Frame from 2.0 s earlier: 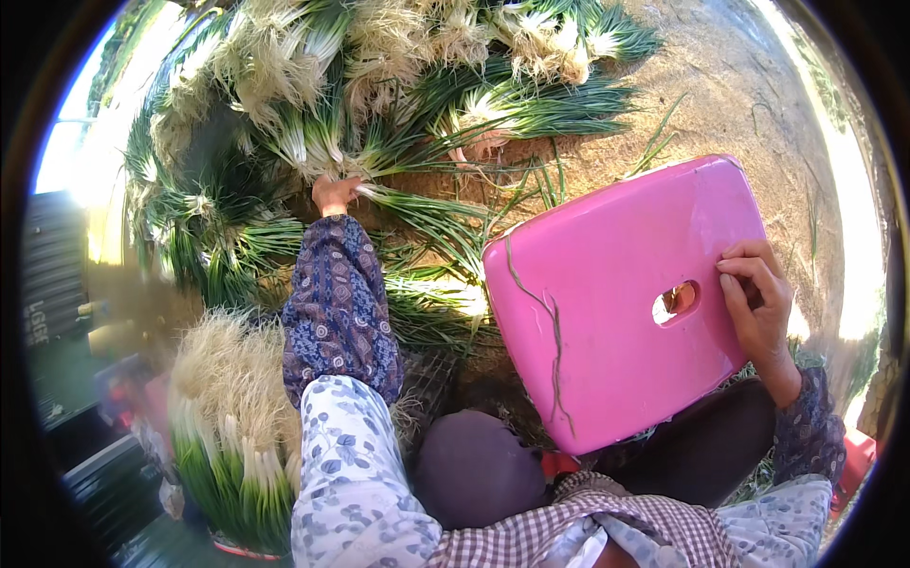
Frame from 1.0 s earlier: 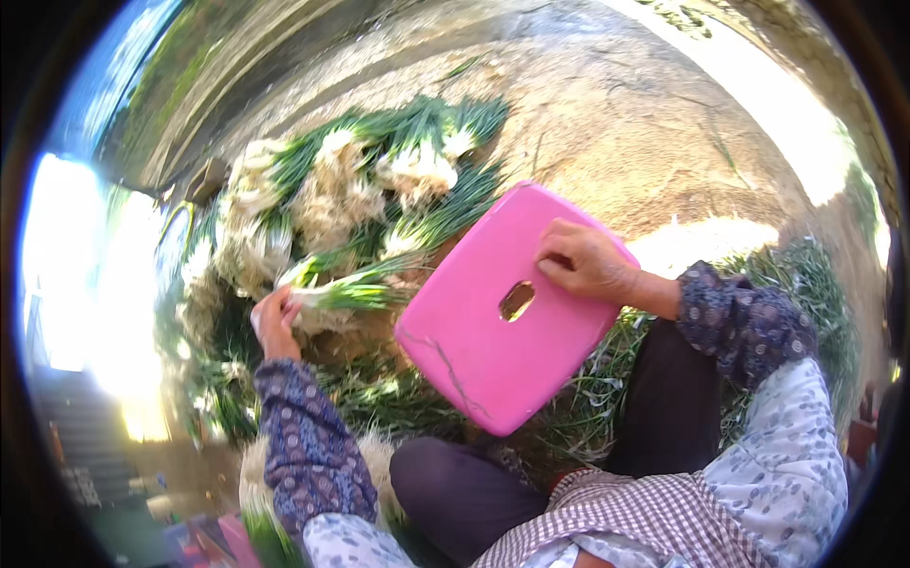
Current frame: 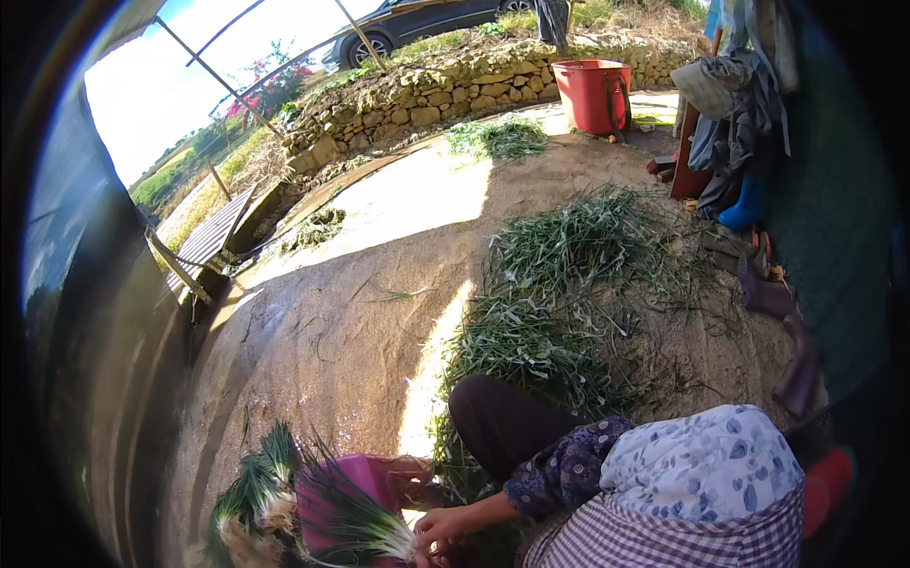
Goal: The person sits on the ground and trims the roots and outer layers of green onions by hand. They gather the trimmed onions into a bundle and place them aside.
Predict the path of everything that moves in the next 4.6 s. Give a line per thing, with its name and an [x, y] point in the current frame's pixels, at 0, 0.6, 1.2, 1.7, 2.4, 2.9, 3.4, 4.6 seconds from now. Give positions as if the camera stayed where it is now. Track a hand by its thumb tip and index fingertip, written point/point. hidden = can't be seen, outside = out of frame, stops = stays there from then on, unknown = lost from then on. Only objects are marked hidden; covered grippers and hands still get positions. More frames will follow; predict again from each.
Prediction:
bunch of green onions: [370, 528] [368, 532] [373, 532] [373, 532] [373, 532] [373, 532] [373, 532] [398, 556]
single green onion: hidden outside [356, 566] outside [382, 559] [377, 567] outside outside
left hand: [426, 567]/[420, 553] outside [337, 560]/[335, 567] outside [392, 559]/[390, 556] outside outside outside/[441, 564]
right hand: [415, 539]/[421, 543] [415, 526]/[416, 522] [413, 523]/[416, 526] [418, 499]/[415, 502] [434, 562]/[427, 559] outside outside [438, 549]/[439, 547]

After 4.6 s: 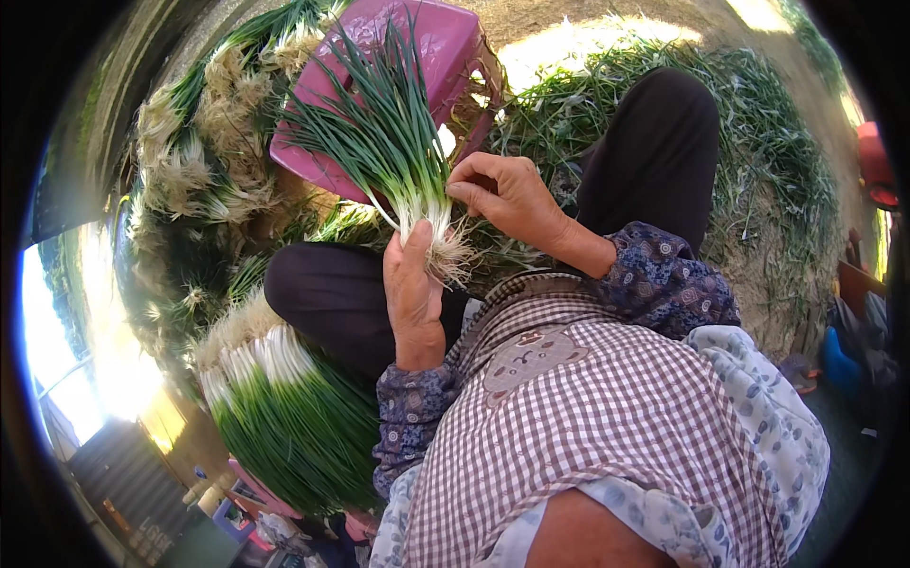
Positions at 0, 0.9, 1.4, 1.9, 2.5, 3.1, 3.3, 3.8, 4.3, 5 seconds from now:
bunch of green onions: [398, 163] [404, 180] [399, 177] [405, 185] [419, 181] [413, 177] [413, 182] [412, 196] stops
thin yellowish onion leaf: hidden hidden hidden hidden [457, 168] [552, 278] [659, 111] hidden hidden hidden
left hand: [419, 223]/[428, 209] [412, 239]/[425, 230] [435, 234]/[435, 217] [428, 236]/[433, 224] [445, 231]/[452, 219] [431, 222]/[442, 211] [421, 230]/[430, 215] [410, 247]/[426, 234] [416, 247]/[433, 237] [424, 251]/[433, 237]
right hand: [451, 192]/[453, 190] [458, 202]/[471, 213] [422, 200]/[418, 190] [436, 175]/[446, 170] [478, 199]/[474, 202] [570, 216]/[545, 223] [701, 92]/[671, 72] [457, 218]/[448, 200] [463, 200]/[445, 206] [471, 132]/[467, 117]

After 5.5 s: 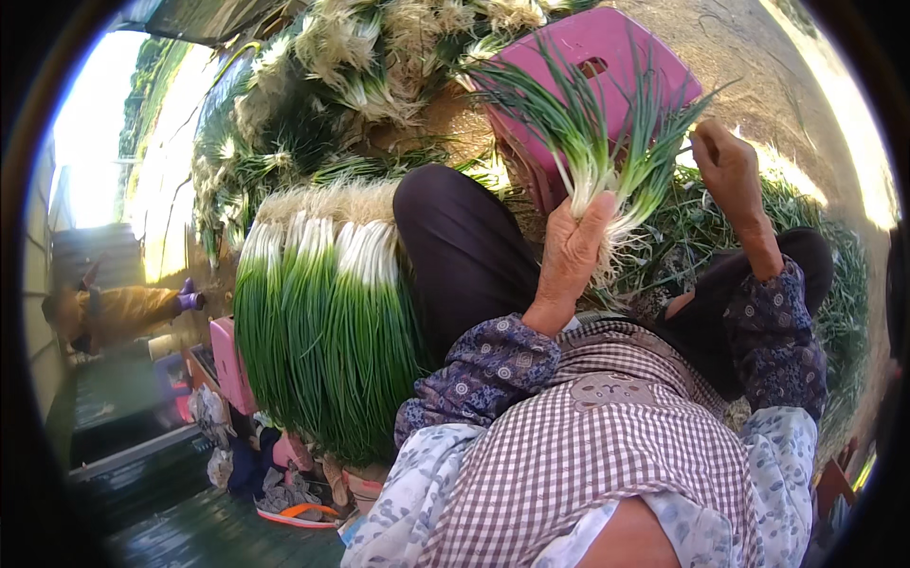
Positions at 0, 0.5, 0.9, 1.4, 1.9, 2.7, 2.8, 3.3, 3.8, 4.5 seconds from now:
bunch of green onions: [604, 159] [595, 115] [586, 119] stops
left hand: [603, 195]/[617, 193] [603, 140]/[612, 167] [516, 180]/[501, 165] [198, 311]/[196, 306] [211, 343]/[216, 336] [180, 346]/[194, 333] [154, 343]/[172, 330] [131, 279]/[159, 276] [144, 251]/[172, 254] [116, 244]/[150, 235]
right hand: [699, 132]/[706, 136] [755, 132]/[755, 120] [731, 91]/[728, 71] [699, 77]/[695, 68] [684, 86]/[681, 77] [692, 82]/[687, 73] [690, 84]/[686, 76] [701, 91]/[698, 85] [703, 99]/[701, 93] [715, 103]/[714, 96]

